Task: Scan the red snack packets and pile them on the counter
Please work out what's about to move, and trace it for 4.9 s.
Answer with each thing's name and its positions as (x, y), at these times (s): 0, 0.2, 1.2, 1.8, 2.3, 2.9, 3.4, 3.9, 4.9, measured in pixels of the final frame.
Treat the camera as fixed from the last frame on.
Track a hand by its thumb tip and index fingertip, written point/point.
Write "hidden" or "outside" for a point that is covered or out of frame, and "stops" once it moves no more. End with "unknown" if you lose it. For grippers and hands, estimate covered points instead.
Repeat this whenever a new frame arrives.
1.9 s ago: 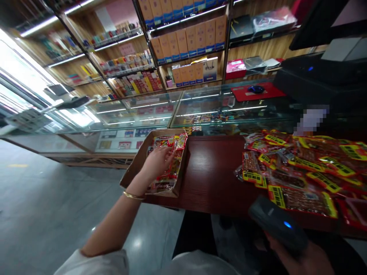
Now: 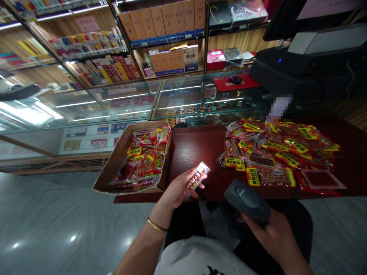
black handheld barcode scanner: (247, 201) (246, 201) (289, 214) (255, 201) (252, 202) (248, 202) (245, 210) (235, 215) (255, 213)
small clear packet of dark red snack: hidden hidden hidden hidden hidden (142, 155) (197, 169) (197, 165) (206, 169)
left hand: (195, 171)/(202, 168) (195, 171)/(203, 169) (268, 165)/(278, 155) (149, 156)/(150, 147) (144, 146)/(149, 131) (142, 162)/(145, 153) (195, 170)/(203, 169) (193, 163)/(203, 159) (204, 170)/(207, 164)
right hand: (244, 211)/(241, 214) (243, 212)/(241, 213) (279, 221)/(274, 217) (249, 216)/(248, 215) unknown

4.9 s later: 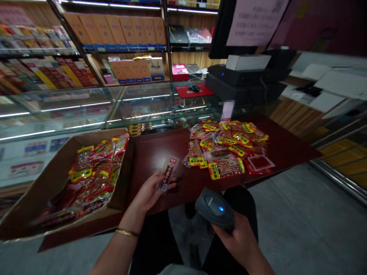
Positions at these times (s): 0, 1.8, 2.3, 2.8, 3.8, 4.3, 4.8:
black handheld barcode scanner: (215, 209) hidden hidden (216, 213) (215, 214) (218, 214) (211, 216)
red snack packet with yellow ends: (84, 162) hidden hidden (96, 187) (159, 189) (150, 193) (158, 199)
left hand: (166, 177)/(170, 170) (79, 174)/(79, 173) (93, 175)/(90, 169) (81, 191)/(98, 173) (155, 190)/(156, 185) (152, 191)/(154, 188) (154, 184)/(170, 193)

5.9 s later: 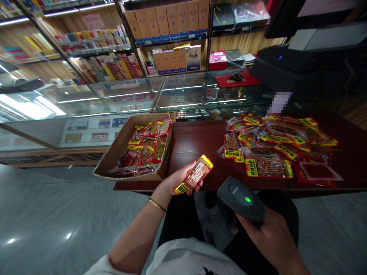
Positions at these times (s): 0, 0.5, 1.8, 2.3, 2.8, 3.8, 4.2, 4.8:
black handheld barcode scanner: (241, 199) (260, 203) (239, 179) (242, 179) (242, 182) (244, 181) (241, 179) (235, 177)
red snack packet with yellow ends: (194, 175) (214, 163) hidden hidden hidden hidden hidden hidden
small red-edged snack packet: hidden hidden hidden (129, 159) (150, 157) (198, 151) (201, 145) (200, 150)
left hand: (195, 161)/(207, 175) (219, 169)/(222, 160) (138, 163)/(134, 152) (128, 151)/(128, 149) unknown
right hand: (241, 211)/(237, 204) (257, 214)/(251, 208) (234, 189)/(234, 188) (237, 191)/(237, 190) (237, 192)/(238, 194) (240, 192)/(238, 190) (238, 189)/(237, 186) (234, 186)/(233, 185)

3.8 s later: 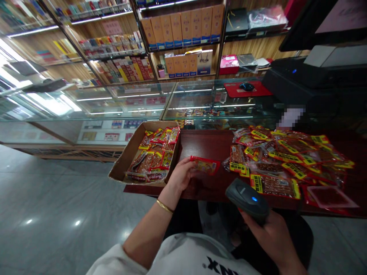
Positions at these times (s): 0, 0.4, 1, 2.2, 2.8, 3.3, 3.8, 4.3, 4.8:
black handheld barcode scanner: (247, 199) (244, 196) (238, 193) (270, 206) (249, 199) (248, 200) (254, 202) (244, 198) (243, 200)
small red-edged snack packet: (204, 165) (206, 158) (205, 161) hidden hidden hidden hidden hidden hidden
small clear packet of dark red snack: hidden hidden hidden hidden hidden (152, 152) (200, 173) (200, 178) (200, 179)
left hand: (199, 166)/(197, 160) (202, 155)/(198, 153) (203, 156)/(201, 151) (274, 130)/(269, 127) (149, 159)/(147, 151) (151, 155)/(153, 152) (196, 163)/(205, 168) (199, 170)/(207, 179) (199, 171)/(206, 179)
right hand: (243, 211)/(241, 207) (241, 206)/(240, 203) (237, 203)/(236, 200) (264, 213)/(261, 209) (243, 209)/(245, 211) (242, 211)/(242, 211) (249, 213)/(248, 210) (242, 208)/(240, 203) (242, 210)/(240, 204)

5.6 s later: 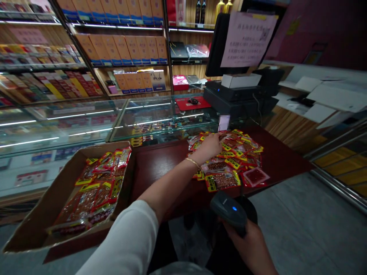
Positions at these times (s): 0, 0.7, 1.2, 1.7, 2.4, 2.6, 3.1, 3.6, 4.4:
black handheld barcode scanner: (229, 211) (207, 207) (206, 209) (206, 207) (208, 207) (208, 208) (204, 214) (202, 214) (211, 212)
red snack packet with yellow ends: hidden hidden hidden (111, 194) (140, 206) (143, 206) (152, 209) (153, 209) (164, 192)
left hand: (222, 144)/(221, 137) (105, 185)/(107, 175) (92, 210)/(91, 203) (104, 194)/(110, 182) (127, 183)/(153, 186) (147, 190)/(156, 189) (151, 187)/(169, 198) (153, 188)/(170, 198) (172, 194)/(177, 182)
right hand: (225, 221)/(222, 216) (204, 221)/(207, 221) (203, 225)/(203, 223) (202, 222)/(204, 220) (204, 221)/(204, 218) (205, 221)/(205, 217) (202, 227)/(201, 223) (201, 226)/(200, 223) (210, 225)/(207, 218)

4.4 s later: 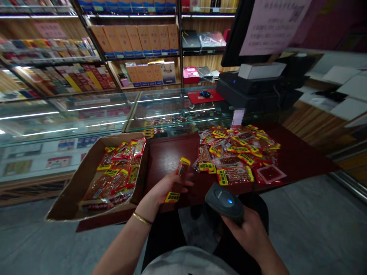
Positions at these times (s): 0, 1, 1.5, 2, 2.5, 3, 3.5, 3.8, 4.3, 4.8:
black handheld barcode scanner: (225, 202) (234, 206) (204, 201) (214, 200) (210, 201) (206, 204) (205, 206) (213, 204) (249, 211) (229, 205)
small clear packet of dark red snack: hidden hidden hidden hidden (126, 197) (157, 195) (156, 196) (173, 189) (224, 145) hidden
left hand: (186, 182)/(190, 173) (221, 150)/(223, 139) (123, 192)/(123, 179) (119, 204)/(121, 199) (127, 197)/(136, 187) (154, 205)/(161, 191) (155, 206)/(163, 184) (174, 197)/(178, 182) (228, 161)/(234, 157) (149, 170)/(155, 163)
right hand: (224, 214)/(220, 208) (233, 216)/(229, 211) (204, 211)/(201, 203) (215, 216)/(213, 211) (206, 214)/(208, 212) (205, 217)/(204, 213) (204, 218)/(203, 213) (213, 215)/(210, 211) (242, 221)/(239, 218) (224, 218)/(226, 220)

